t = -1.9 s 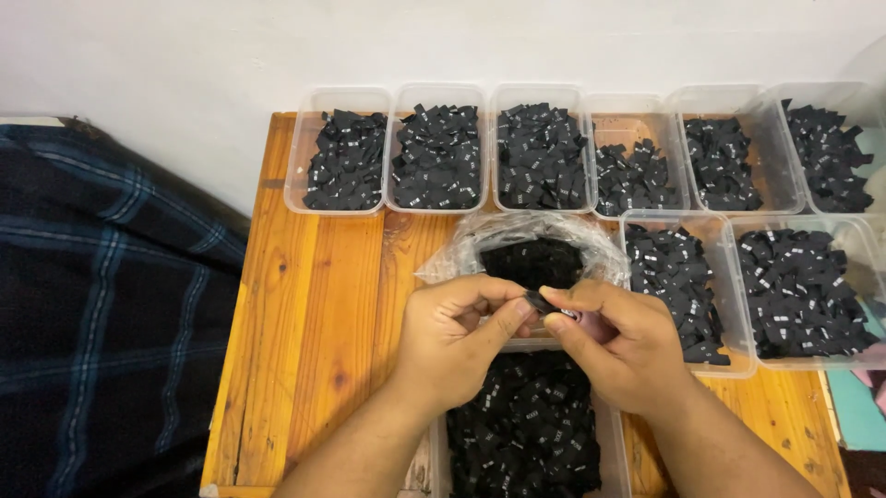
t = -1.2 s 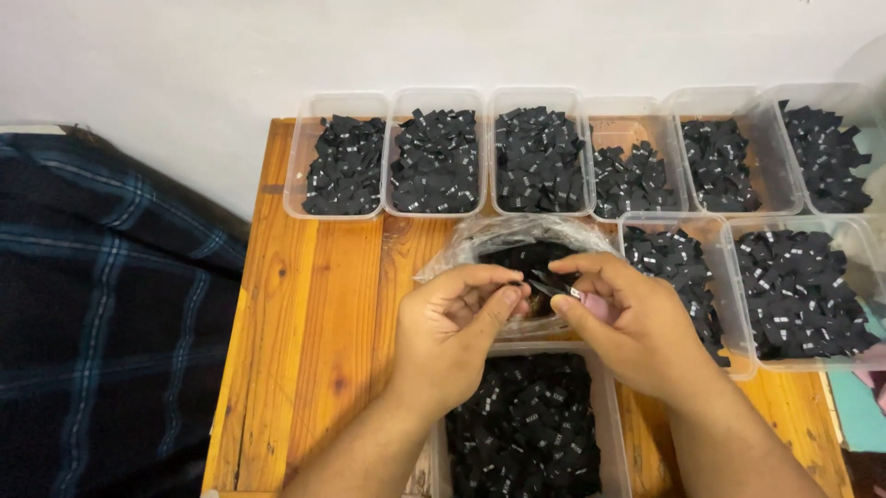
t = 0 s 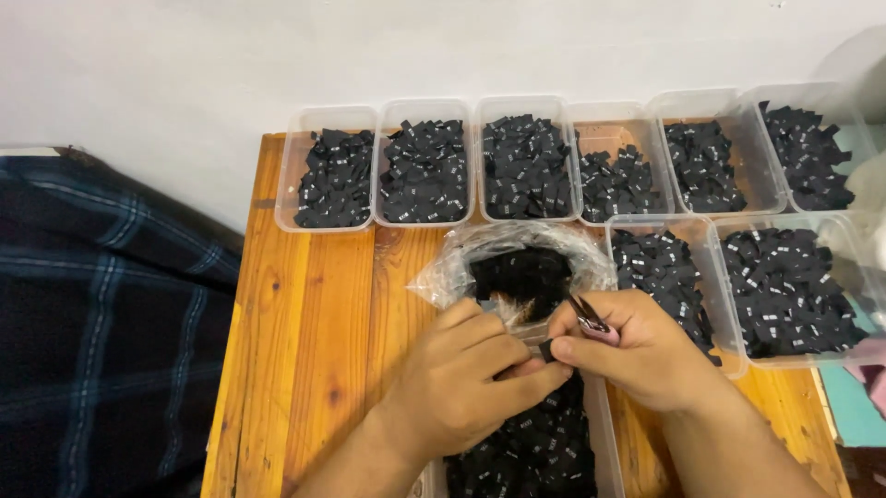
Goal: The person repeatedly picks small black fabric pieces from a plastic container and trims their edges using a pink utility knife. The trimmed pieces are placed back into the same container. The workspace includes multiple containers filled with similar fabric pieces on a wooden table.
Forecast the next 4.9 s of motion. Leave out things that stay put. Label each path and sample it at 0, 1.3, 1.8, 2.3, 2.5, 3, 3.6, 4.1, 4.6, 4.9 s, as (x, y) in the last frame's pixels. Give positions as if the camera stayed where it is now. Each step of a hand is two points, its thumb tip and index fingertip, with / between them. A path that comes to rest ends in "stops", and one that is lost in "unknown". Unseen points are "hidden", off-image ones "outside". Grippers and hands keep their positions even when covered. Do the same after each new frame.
pink thread snips with black blades: (598, 328) (608, 325) (606, 326) (606, 325) (603, 324) (588, 322) (570, 334) stops
small black fabric label: (547, 350) (541, 326) (541, 324) (541, 322) (542, 322) (534, 313) (521, 320) stops
left hand: (540, 358)/(565, 363) (542, 339)/(545, 317) (534, 332)/(540, 322) (535, 332)/(538, 323) (536, 333)/(539, 321) (523, 324)/(524, 315) (515, 323)/(520, 322) stops
right hand: (552, 344)/(555, 353) (554, 329)/(550, 325) (554, 329)/(550, 326) (552, 326)/(548, 327) (553, 323)/(551, 329) (566, 331)/(537, 297) (552, 340)/(527, 314) (550, 347)/(526, 324) (549, 344)/(527, 329) (550, 340)/(528, 330)

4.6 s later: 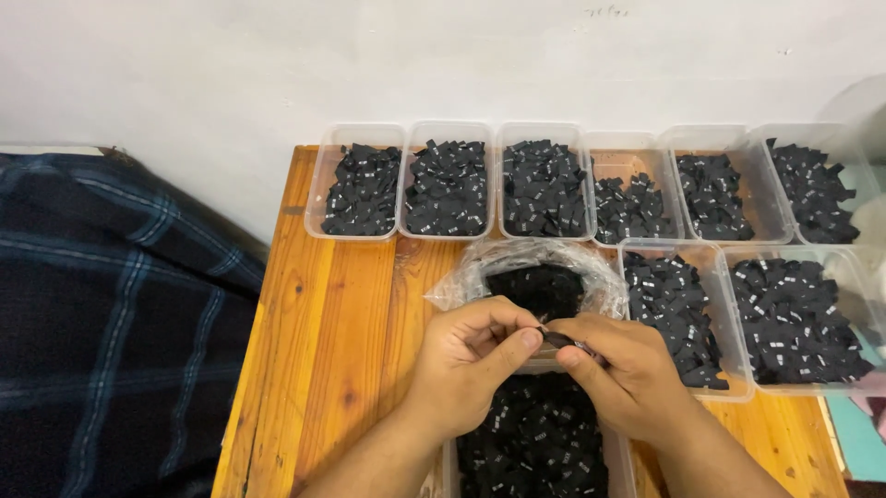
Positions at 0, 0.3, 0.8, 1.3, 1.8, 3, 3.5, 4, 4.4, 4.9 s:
pink thread snips with black blades: (581, 347) (584, 345) (580, 342) (580, 344) (581, 345) (613, 330) (622, 326) (625, 326) (629, 317) (657, 308)
left hand: (535, 333)/(542, 335) (535, 332)/(541, 334) (534, 331)/(537, 327) (538, 335)/(542, 331) (539, 335)/(545, 334) (530, 327)/(547, 304) (543, 337)/(553, 305) (459, 239)/(457, 224) (460, 245)/(465, 225) (545, 424)/(541, 421)
right hand: (563, 352)/(542, 338) (564, 348)/(542, 339) (564, 343)/(542, 331) (563, 343)/(541, 333) (564, 344)/(539, 332) (577, 330)/(564, 308) (576, 319)/(576, 325) (584, 320)/(574, 302) (596, 306)/(579, 296) (631, 303)/(594, 277)

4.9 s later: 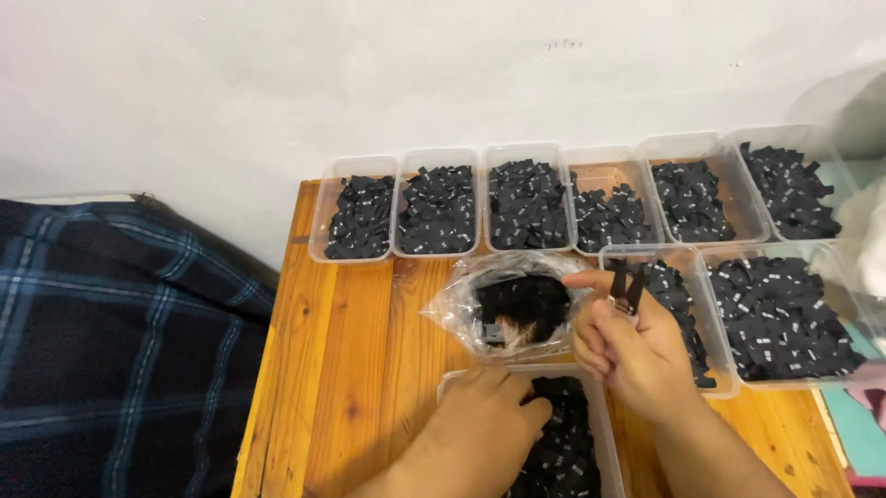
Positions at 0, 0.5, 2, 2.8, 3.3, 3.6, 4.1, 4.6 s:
pink thread snips with black blades: (623, 306) (611, 314) (561, 346) stops
left hand: (534, 424)/(531, 423) (517, 440)/(526, 440) (569, 360)/(547, 393) (564, 372)/(566, 370) (574, 383)/(556, 357) (560, 366)/(554, 355) (563, 365)/(562, 355) (561, 361)/(567, 368)
right hand: (598, 302)/(566, 281) (598, 319)/(555, 303) (577, 324)/(586, 335) (591, 310)/(597, 329) (595, 306)/(607, 327) (594, 307)/(603, 327) (592, 311)/(602, 331) (587, 315)/(599, 333)

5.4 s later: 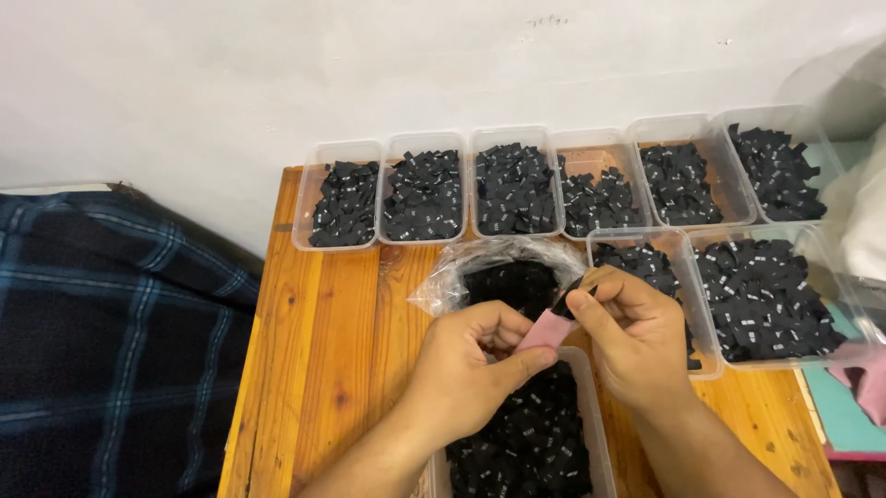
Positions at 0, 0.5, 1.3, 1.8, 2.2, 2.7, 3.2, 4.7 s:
pink thread snips with black blades: (551, 328) (561, 319) (621, 297) (631, 290) (614, 300) (586, 298) (565, 306) (563, 317)
small black fabric label: hidden hidden hidden hidden (526, 403) (531, 297) (525, 277) (516, 294)
left hand: (556, 355)/(543, 346) (555, 366)/(553, 348) (488, 396)/(500, 393) (508, 391)/(494, 410) (535, 410)/(533, 404) (528, 302)/(532, 291) (519, 284)/(523, 270) (514, 300)/(514, 300)
right hand: (575, 296)/(589, 320) (558, 324)/(531, 297) (593, 304)/(571, 279) (598, 289)/(574, 272) (585, 291)/(557, 281) (595, 277)/(542, 265) (562, 304)/(540, 279) (550, 322)/(543, 297)

